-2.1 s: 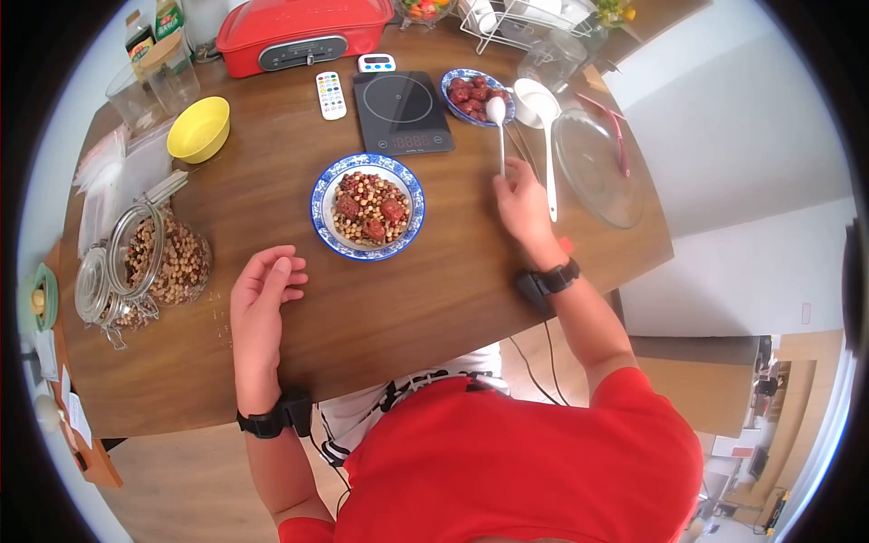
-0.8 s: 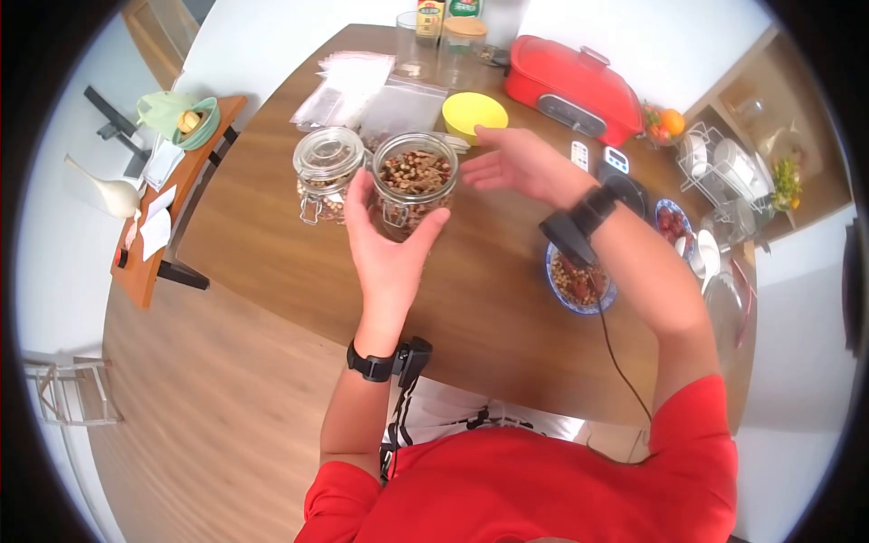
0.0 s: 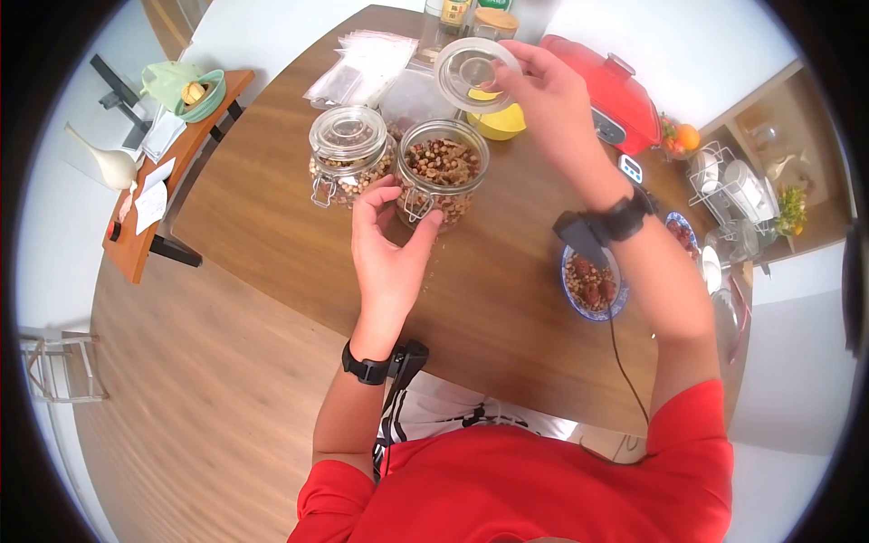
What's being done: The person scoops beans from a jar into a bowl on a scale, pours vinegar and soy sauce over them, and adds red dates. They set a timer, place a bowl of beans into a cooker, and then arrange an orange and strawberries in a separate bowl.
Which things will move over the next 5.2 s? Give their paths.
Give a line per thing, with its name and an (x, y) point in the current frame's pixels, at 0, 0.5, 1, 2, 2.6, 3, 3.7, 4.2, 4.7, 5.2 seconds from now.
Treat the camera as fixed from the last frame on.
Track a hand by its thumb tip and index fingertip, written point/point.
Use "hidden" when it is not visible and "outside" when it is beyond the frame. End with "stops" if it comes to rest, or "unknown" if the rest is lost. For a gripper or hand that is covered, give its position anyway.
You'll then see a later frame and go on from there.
left hand: (430, 216)/(398, 189) (428, 215)/(405, 195) (429, 214)/(405, 189) (433, 210)/(406, 190) (431, 210)/(406, 189) (436, 202)/(408, 178) (433, 203)/(406, 183) (430, 211)/(407, 187) (432, 198)/(413, 169) (432, 199)/(413, 179)
right hand: (498, 72)/(495, 53) (486, 172)/(465, 138) (493, 150)/(479, 109) (455, 191)/(446, 147) (460, 198)/(436, 155) (461, 200)/(439, 154) (462, 197)/(441, 153) stops

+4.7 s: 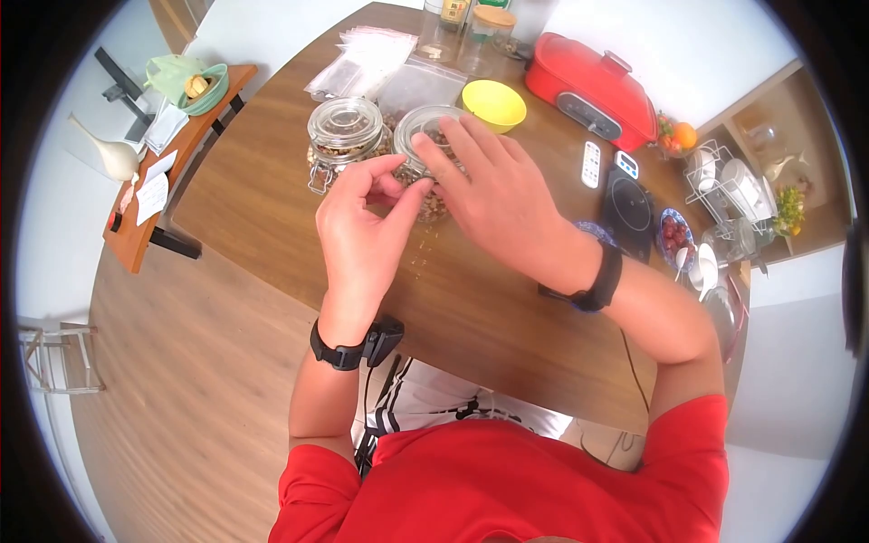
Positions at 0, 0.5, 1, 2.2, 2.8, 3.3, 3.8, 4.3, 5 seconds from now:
large clip-top glass jar of beans: (426, 157) (426, 156) (426, 156) (425, 157) (425, 159) (438, 171) stops
left hand: (420, 186)/(402, 158) (420, 187)/(401, 167) (417, 184)/(403, 175) (395, 207)/(393, 179) (406, 202)/(388, 168) (328, 200)/(301, 186) (329, 182)/(313, 171) (334, 172)/(313, 162) (324, 160)/(310, 155)
right hand: (451, 184)/(431, 137) (456, 184)/(431, 137) (440, 188)/(431, 140) (434, 184)/(430, 141) (431, 179)/(424, 136) (386, 107)/(384, 89) (359, 154)/(325, 136) (377, 166)/(335, 139) (350, 148)/(339, 135)

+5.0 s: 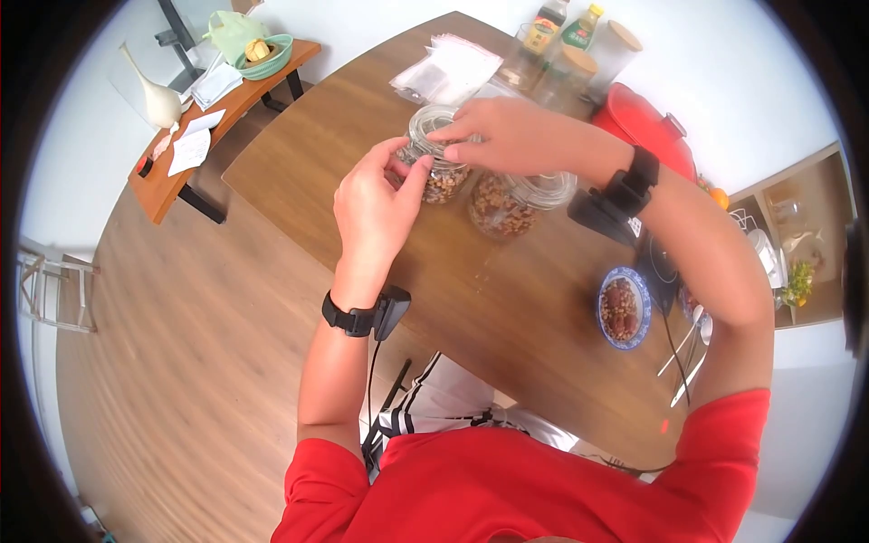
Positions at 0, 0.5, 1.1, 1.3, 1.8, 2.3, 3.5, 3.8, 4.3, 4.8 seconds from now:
small clip-top glass jar of beans: (437, 153) (431, 156) (470, 167) (484, 166) stops
blue and white bowl of beans and dates: (623, 308) (623, 308) (623, 308) (623, 308) (623, 308) (624, 304) (665, 346) (655, 346) (624, 308) (618, 312)
long white plastic spoon: (680, 345) (680, 345) (680, 345) (680, 345) (680, 345) (695, 329) (689, 316) (685, 326) stops
left hand: (425, 160)/(408, 152) (398, 173)/(390, 162) (401, 186)/(386, 179) (442, 236)/(438, 238) (616, 271)/(604, 261) (613, 273)/(606, 270) (665, 324)/(642, 287) (653, 323)/(640, 289) (612, 284)/(622, 269) (614, 287)/(613, 274)
right hand: (455, 157)/(439, 141) (448, 160)/(436, 148) (514, 148)/(501, 124) (701, 198)/(702, 176) (682, 362)/(684, 352) (679, 354)/(692, 344) (688, 342)/(685, 331) (692, 350)/(692, 333) (701, 345)/(697, 334) (702, 345)/(694, 330)

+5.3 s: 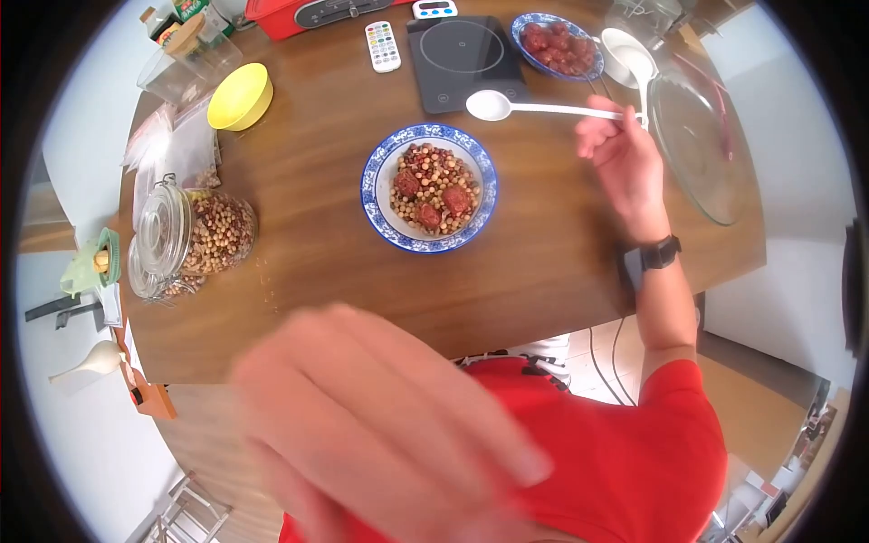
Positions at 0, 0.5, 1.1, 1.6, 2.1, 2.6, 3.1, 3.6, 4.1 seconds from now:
long white plastic spoon: (550, 109) (549, 118) (490, 133) (477, 107) (493, 99) (579, 162) (549, 145) (457, 112) (445, 117)
left hand: (407, 463)/(567, 399) (435, 289)/(445, 262) (344, 126)/(363, 143) (347, 130)/(364, 143) (340, 128)/(357, 140) stops
right hand: (631, 109)/(587, 100) (633, 107)/(594, 98) (554, 120)/(541, 117) (512, 47)/(502, 69) (532, 35)/(523, 52) outside/(615, 5) outside/(622, 10) (500, 56)/(492, 75) (482, 108)/(482, 106)

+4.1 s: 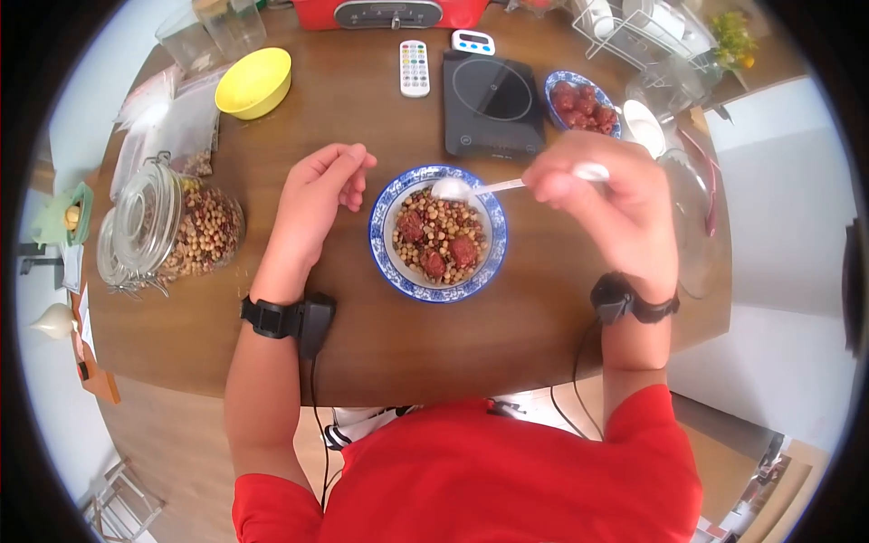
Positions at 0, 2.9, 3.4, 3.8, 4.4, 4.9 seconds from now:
long white plastic spoon: (505, 185) (650, 325) (520, 213) (504, 211) (503, 165) (494, 166)
right hand: (542, 185)/(539, 181) (735, 144)/(734, 176) (586, 206)/(571, 203) (543, 248)/(537, 223) (545, 109)/(532, 128) (535, 105)/(520, 123)

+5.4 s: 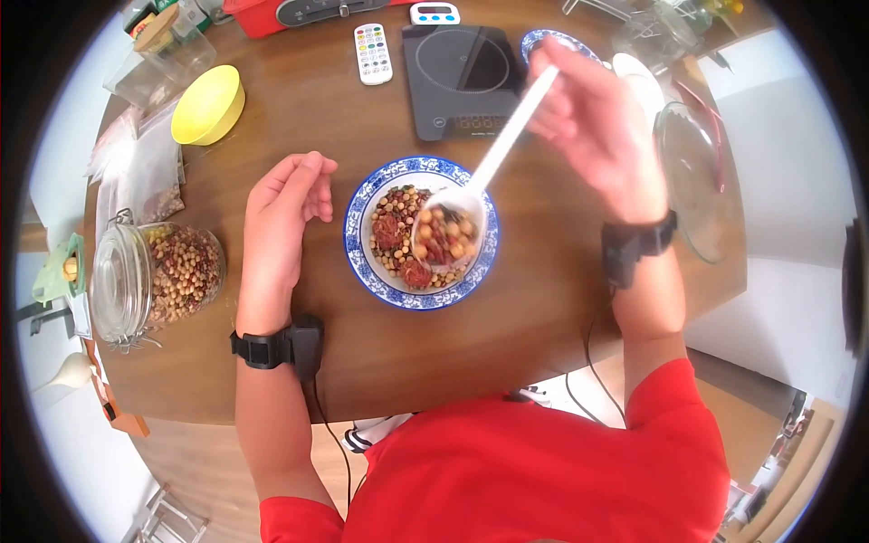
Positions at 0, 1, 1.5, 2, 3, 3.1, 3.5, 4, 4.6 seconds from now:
long white plastic spoon: (494, 157) (619, 270) (621, 271) (625, 276) (471, 224) (464, 247) (461, 214) (471, 146) (533, 173)
right hand: (558, 45)/(543, 76) (673, 55)/(678, 101) (678, 57)/(683, 100) (685, 61)/(691, 106) (586, 251)/(566, 219) (568, 313)/(559, 251) (501, 212)/(508, 200) (509, 67)/(496, 99) (592, 42)/(589, 79)

